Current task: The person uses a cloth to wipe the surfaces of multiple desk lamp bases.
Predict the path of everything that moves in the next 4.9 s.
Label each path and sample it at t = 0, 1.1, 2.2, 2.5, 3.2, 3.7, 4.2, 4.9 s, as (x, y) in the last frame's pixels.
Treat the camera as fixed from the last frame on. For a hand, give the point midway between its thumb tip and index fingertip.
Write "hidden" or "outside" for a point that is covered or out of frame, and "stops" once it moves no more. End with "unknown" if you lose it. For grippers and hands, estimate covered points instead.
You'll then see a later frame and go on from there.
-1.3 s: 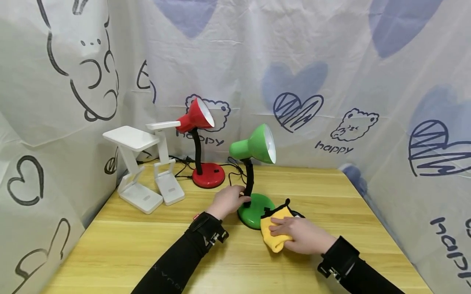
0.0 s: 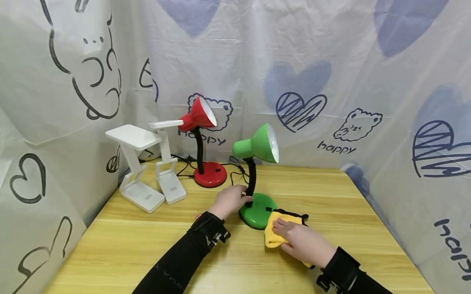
green desk lamp: (252, 172) (252, 172) (252, 172) (252, 172) (253, 172) (252, 172) (256, 171) (283, 156)
yellow cloth with black trim: (281, 229) (253, 221) (293, 229) (296, 214) (327, 207) (335, 209) stops
left hand: (249, 197) (248, 196) (249, 196) (249, 197) (250, 196) (248, 211) (254, 228) (276, 204)
right hand: (274, 236) (237, 228) (283, 226) (293, 204) (337, 202) (345, 206) (348, 206) (349, 206)

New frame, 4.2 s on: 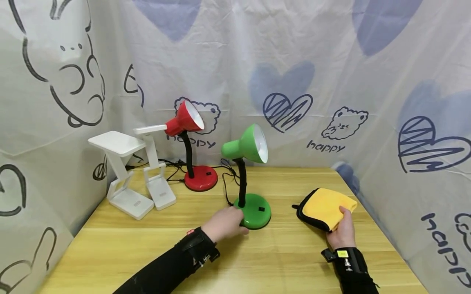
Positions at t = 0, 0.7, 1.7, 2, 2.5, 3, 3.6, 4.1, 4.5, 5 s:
green desk lamp: (243, 172) (271, 157) (280, 149) stops
red desk lamp: (188, 145) (188, 145) (188, 145) (188, 145) (188, 145) (190, 145) (207, 150) (221, 161) (233, 175) (241, 183)
left hand: (242, 230) (265, 205) (269, 188) (233, 178) (190, 165) (191, 167) (205, 174) (218, 184) (229, 196) (236, 207)

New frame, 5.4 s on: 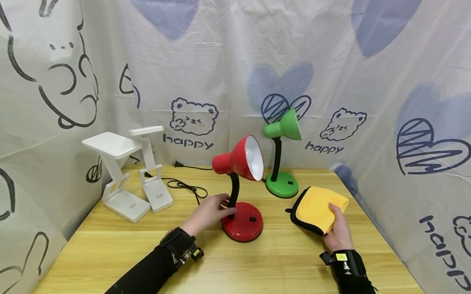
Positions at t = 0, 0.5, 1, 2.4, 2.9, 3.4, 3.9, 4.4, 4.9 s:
yellow cloth with black trim: (318, 209) (290, 205) (254, 214) (248, 224) (231, 239) (228, 239) (251, 243) (258, 220) (247, 212)
right hand: (326, 202) (293, 196) (248, 212) (240, 231) (223, 251) (220, 250) (249, 253) (252, 217) (236, 209)

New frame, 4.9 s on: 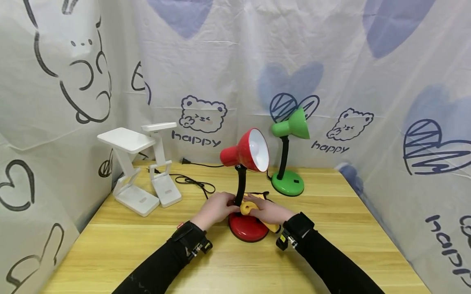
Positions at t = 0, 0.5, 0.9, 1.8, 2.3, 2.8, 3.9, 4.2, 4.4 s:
yellow cloth with black trim: (255, 208) (258, 213) (252, 228) (245, 237) (271, 227) (259, 211) (256, 226) (243, 233) (237, 231)
right hand: (244, 205) (250, 218) (246, 239) (241, 248) (267, 230) (252, 205) (250, 234) (237, 243) (229, 241)

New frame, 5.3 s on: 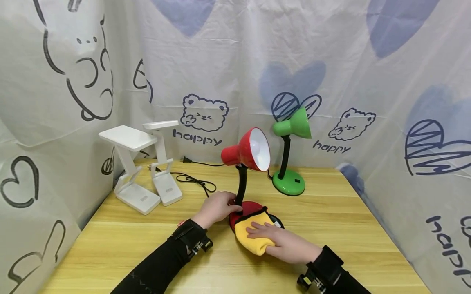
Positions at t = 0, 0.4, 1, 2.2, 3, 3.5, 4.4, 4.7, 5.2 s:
yellow cloth with black trim: (255, 232) (263, 214) (257, 206) (240, 234) (246, 234) (260, 223) (258, 208) (257, 216) (246, 233)
right hand: (254, 240) (255, 214) (249, 204) (231, 244) (241, 244) (254, 228) (249, 210) (249, 221) (237, 241)

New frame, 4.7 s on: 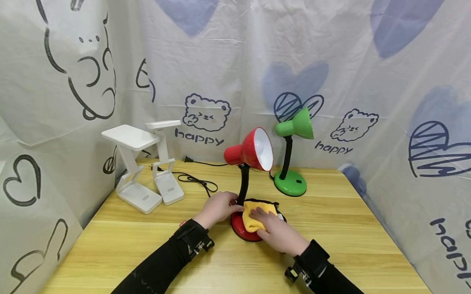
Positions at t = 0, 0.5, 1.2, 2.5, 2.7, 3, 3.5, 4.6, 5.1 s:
yellow cloth with black trim: (259, 216) (248, 234) (234, 231) (259, 211) (256, 208) (255, 205) (260, 209) (234, 231) (244, 237)
right hand: (251, 222) (239, 242) (224, 242) (251, 213) (248, 206) (247, 202) (253, 207) (226, 240) (238, 247)

